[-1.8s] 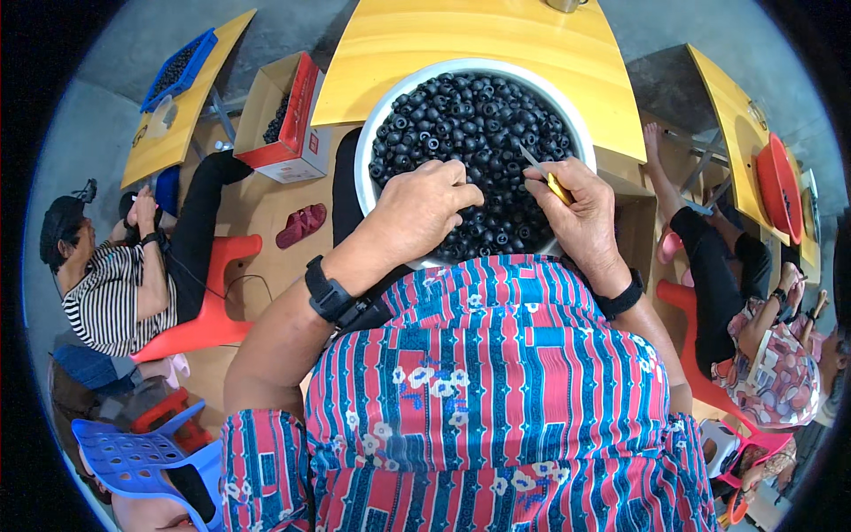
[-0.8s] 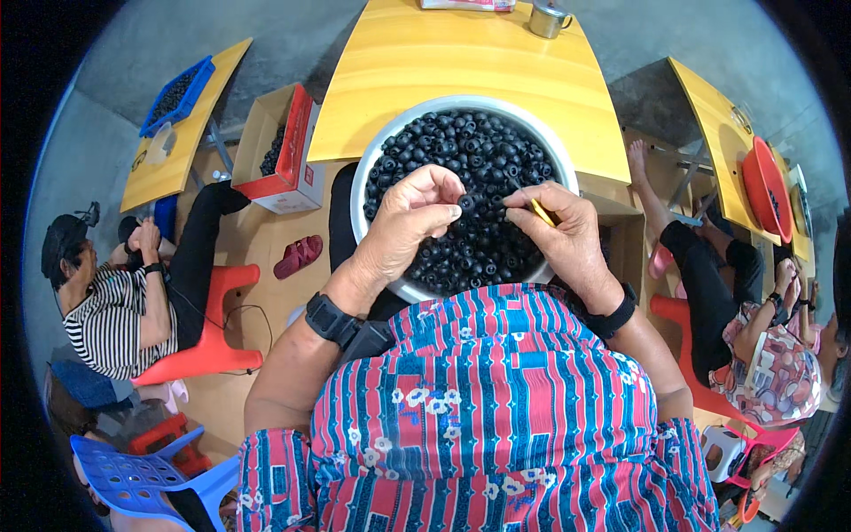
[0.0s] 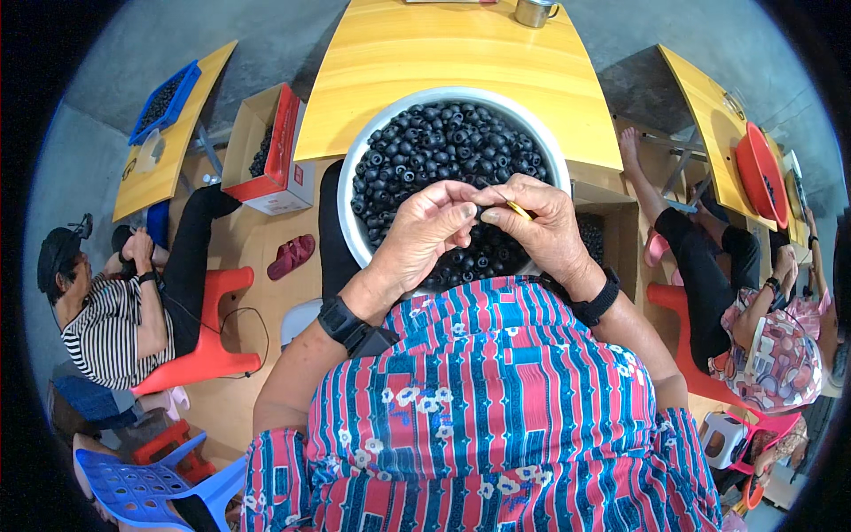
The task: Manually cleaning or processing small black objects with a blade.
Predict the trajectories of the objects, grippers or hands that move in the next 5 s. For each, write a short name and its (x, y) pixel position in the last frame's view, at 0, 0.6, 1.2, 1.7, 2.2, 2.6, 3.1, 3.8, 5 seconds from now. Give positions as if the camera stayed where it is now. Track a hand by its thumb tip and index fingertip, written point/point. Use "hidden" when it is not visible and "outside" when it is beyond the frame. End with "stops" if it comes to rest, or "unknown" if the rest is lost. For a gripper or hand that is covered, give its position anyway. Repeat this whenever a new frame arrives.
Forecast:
small knife with yellow handle: (513, 206) (501, 211) (501, 205) (488, 207) (481, 222) (482, 222) (497, 182) (479, 236) (506, 208)
small black bead: (480, 210) (477, 213) (487, 213) (457, 202) (460, 210) (461, 210) (463, 213) (455, 208) hidden
left hand: (466, 205)/(477, 194) (460, 213)/(472, 199) (477, 214)/(486, 209) (446, 196)/(463, 198) (445, 199)/(471, 213) (447, 204)/(470, 213) (452, 203)/(471, 219) (443, 195)/(466, 200) (449, 212)/(447, 197)
right hand: (487, 215)/(481, 198) (479, 223)/(469, 194) (481, 226)/(478, 197) (489, 220)/(495, 205) (480, 236)/(489, 219) (480, 235)/(488, 218) (502, 202)/(496, 187) (487, 236)/(462, 206) (492, 216)/(482, 193)

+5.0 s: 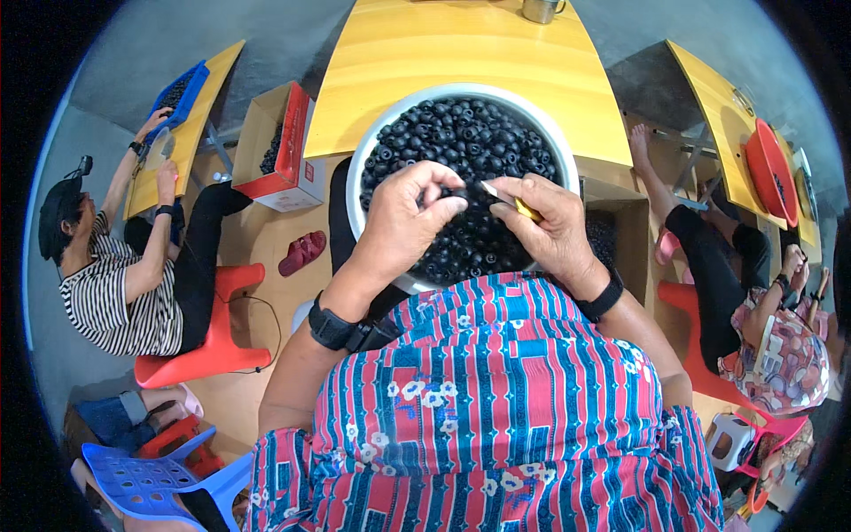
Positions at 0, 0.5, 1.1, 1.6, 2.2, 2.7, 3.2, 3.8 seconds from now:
small knife with yellow handle: (513, 201) (504, 217) (511, 195) (491, 212) (490, 214) (491, 213) (497, 182) (500, 224)
small black bead: (460, 194) (490, 221) (468, 204) (467, 201) (466, 199) (468, 201) (470, 206) (475, 206)
left hand: (457, 205)/(455, 190) (481, 215)/(490, 209) (460, 194)/(482, 205) (455, 192)/(476, 208) (455, 191)/(474, 208) (457, 195)/(477, 209) (457, 193)/(479, 216) (465, 197)/(483, 204)
right hand: (500, 209)/(490, 185) (487, 238)/(480, 207) (499, 214)/(500, 191) (487, 225)/(495, 210) (486, 225)/(496, 211) (487, 224)/(497, 211) (502, 194)/(509, 194) (492, 229)/(478, 190)

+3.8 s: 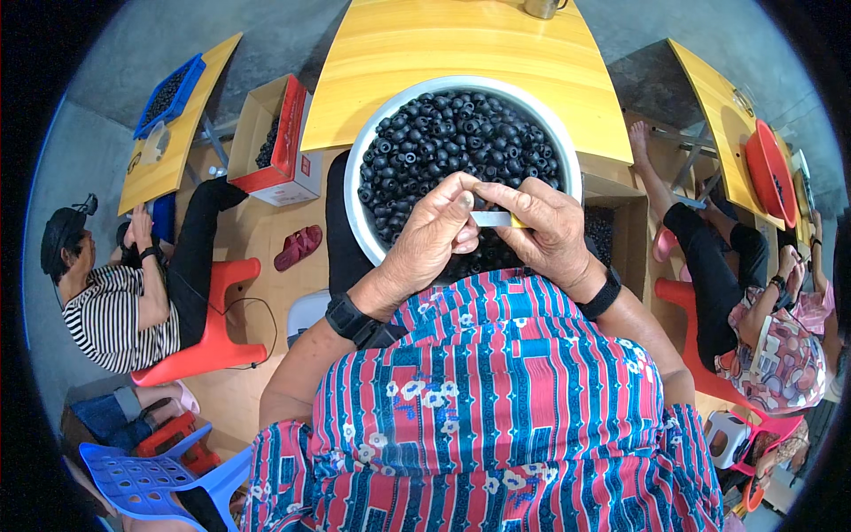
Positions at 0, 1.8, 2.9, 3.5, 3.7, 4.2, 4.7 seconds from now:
small knife with yellow handle: (503, 219) (537, 201) (524, 202) (518, 208) (511, 207) (497, 216) (494, 209)
small black bead: hidden (452, 177) (492, 208) (489, 213) (486, 212) (469, 195) (472, 195)
left hand: (467, 192)/(486, 199) (446, 188)/(443, 173) (480, 204)/(500, 197) (479, 211)/(498, 205) (469, 204)/(493, 205) (455, 186)/(477, 198) (459, 194)/(479, 197)
right hand: (494, 224)/(481, 185) (509, 196)/(510, 188) (492, 220)/(489, 191) (490, 229)/(485, 198) (487, 225)/(482, 195) (488, 227)/(499, 214) (484, 222)/(498, 208)

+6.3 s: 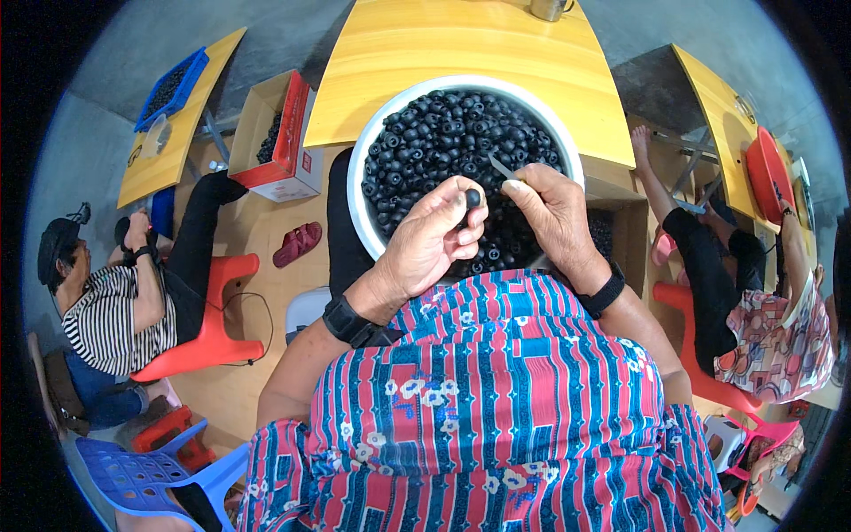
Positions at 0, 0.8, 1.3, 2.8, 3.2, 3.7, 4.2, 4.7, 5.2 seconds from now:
small knife with yellow handle: (507, 172) (497, 221) (547, 198) (528, 199) (531, 192) (506, 208) (505, 210) (513, 206) (512, 215)
small black bead: (472, 198) (473, 195) (453, 163) hidden hidden hidden hidden hidden hidden
small black bead: hidden hidden hidden (498, 203) (483, 192) (483, 197) (483, 197) (485, 197) (491, 194)
left hand: (462, 194)/(478, 202) (461, 189)/(480, 190) (448, 153)/(455, 153) (485, 198)/(493, 201) (468, 184)/(488, 190) (476, 191)/(489, 199) (475, 189)/(488, 200) (478, 191)/(494, 192) (483, 202)/(491, 191)
right hand: (508, 189)/(512, 186) (503, 223)/(478, 192) (524, 188)/(519, 171) (502, 217)/(500, 188) (512, 210)/(515, 182) (501, 222)/(507, 206) (500, 223)/(508, 205) (497, 217)/(496, 183) (508, 211)/(501, 186)

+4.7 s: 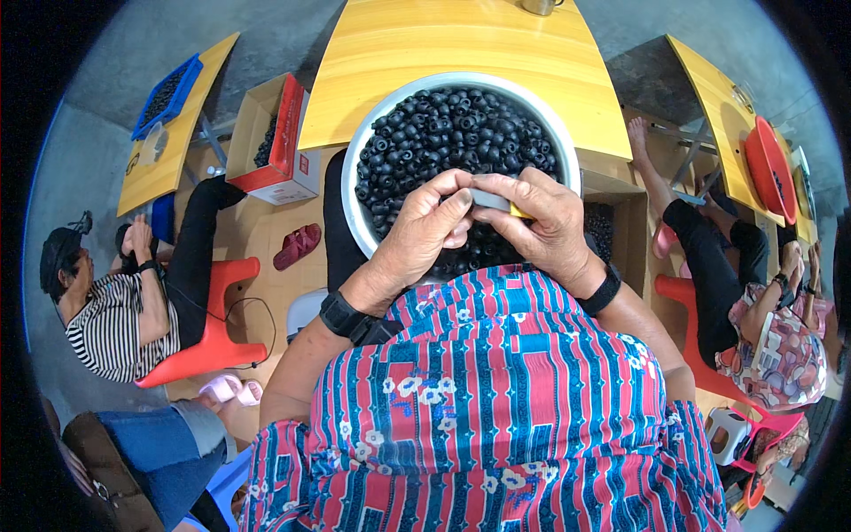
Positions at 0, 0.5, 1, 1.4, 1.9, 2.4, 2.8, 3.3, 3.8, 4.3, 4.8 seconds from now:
small knife with yellow handle: (503, 205) (502, 214) (497, 210) (507, 233) (501, 215) (501, 214) (500, 218) (526, 196) (505, 225) (472, 231) (467, 222)
small black bead: (475, 197) (481, 193) (479, 197) (481, 197) (481, 203) (481, 204) (483, 207) (479, 207) (480, 202) (508, 126) (680, 198)
left hand: (467, 191)/(484, 191) (473, 201)/(481, 190) (469, 197)/(482, 194) (470, 190)/(485, 194) (478, 202)/(487, 205) (478, 203)/(485, 206) (479, 207)/(487, 212) (473, 201)/(482, 208) (471, 196)/(485, 199) (500, 116)/(510, 125) (702, 175)/(680, 174)
right hand: (487, 216)/(485, 182) (498, 209)/(489, 185) (494, 214)/(481, 184) (500, 224)/(501, 210) (492, 229)/(507, 206) (492, 227)/(506, 205) (490, 231)/(504, 208) (504, 206)/(509, 186) (496, 216)/(488, 195) (487, 234)/(499, 227) (495, 240)/(477, 190)

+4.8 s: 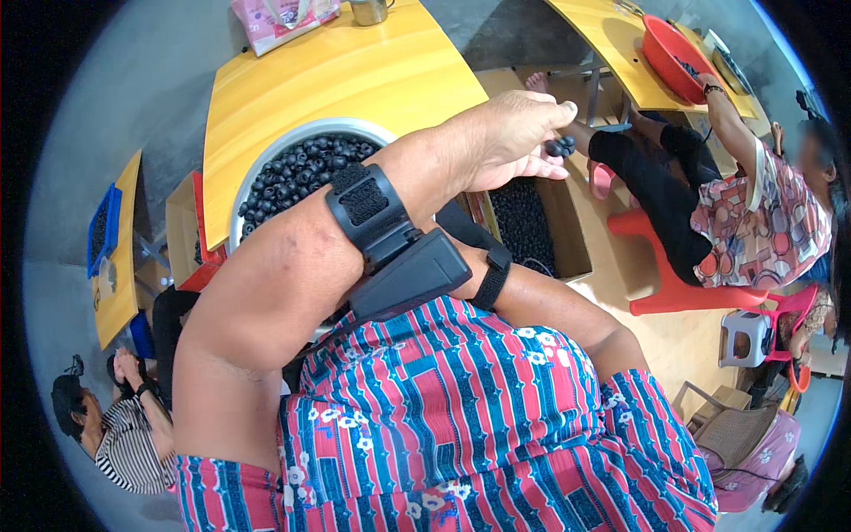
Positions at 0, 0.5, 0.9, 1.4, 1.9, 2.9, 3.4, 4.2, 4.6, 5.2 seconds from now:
small knife with yellow handle: (363, 258) (356, 252) (374, 252) (379, 246) (380, 241) (373, 224) (374, 231) stops
small black bead: hidden hidden hidden hidden (341, 206) (353, 228) stops
left hand: (576, 109)/(562, 117) (380, 112)/(402, 94) (334, 212)/(329, 186) (345, 205)/(334, 190) (344, 211)/(335, 194) (344, 233)/(353, 214) (342, 237)/(353, 221) (342, 237)/(353, 221) (343, 238)/(354, 220) (351, 243)/(360, 229)
right hand: (367, 275)/(342, 234) (372, 251)/(377, 244) (385, 252)/(390, 244) (382, 248)/(387, 239) (387, 244)/(390, 237) (376, 235)/(383, 224) (376, 245)/(382, 225) (373, 244)/(383, 227) stops

